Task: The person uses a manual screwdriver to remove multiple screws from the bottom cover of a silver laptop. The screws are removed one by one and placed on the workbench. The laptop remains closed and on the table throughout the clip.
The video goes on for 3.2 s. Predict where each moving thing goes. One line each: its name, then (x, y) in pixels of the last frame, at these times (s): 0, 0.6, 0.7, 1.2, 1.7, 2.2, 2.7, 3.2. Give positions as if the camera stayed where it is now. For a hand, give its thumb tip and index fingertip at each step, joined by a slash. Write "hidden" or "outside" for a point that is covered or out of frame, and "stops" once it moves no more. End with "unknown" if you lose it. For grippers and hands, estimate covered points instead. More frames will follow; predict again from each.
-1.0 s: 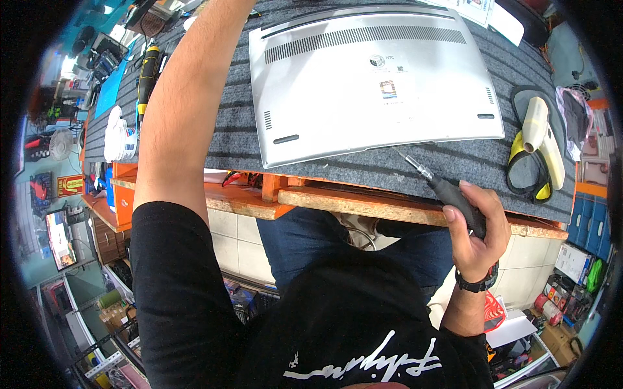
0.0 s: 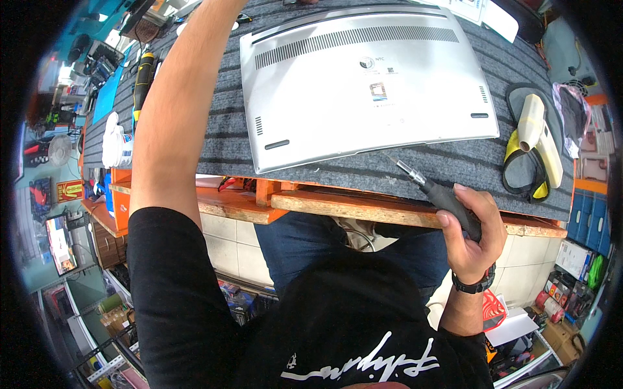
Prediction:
screwdriver with dark gray handle: (440, 196) (449, 201) (449, 200) (448, 201) (366, 243) (306, 242) (294, 240) (299, 226)
left hand: outside outside outside outside (252, 218)/(246, 207) (238, 239)/(232, 227) (235, 236)/(231, 221) (234, 223)/(237, 213)
right hand: (437, 213)/(456, 189) (442, 221)/(463, 195) (440, 222)/(463, 196) (442, 221)/(464, 197) (382, 262)/(391, 236) (338, 256)/(337, 227) (329, 255)/(326, 226) (327, 240)/(411, 150)

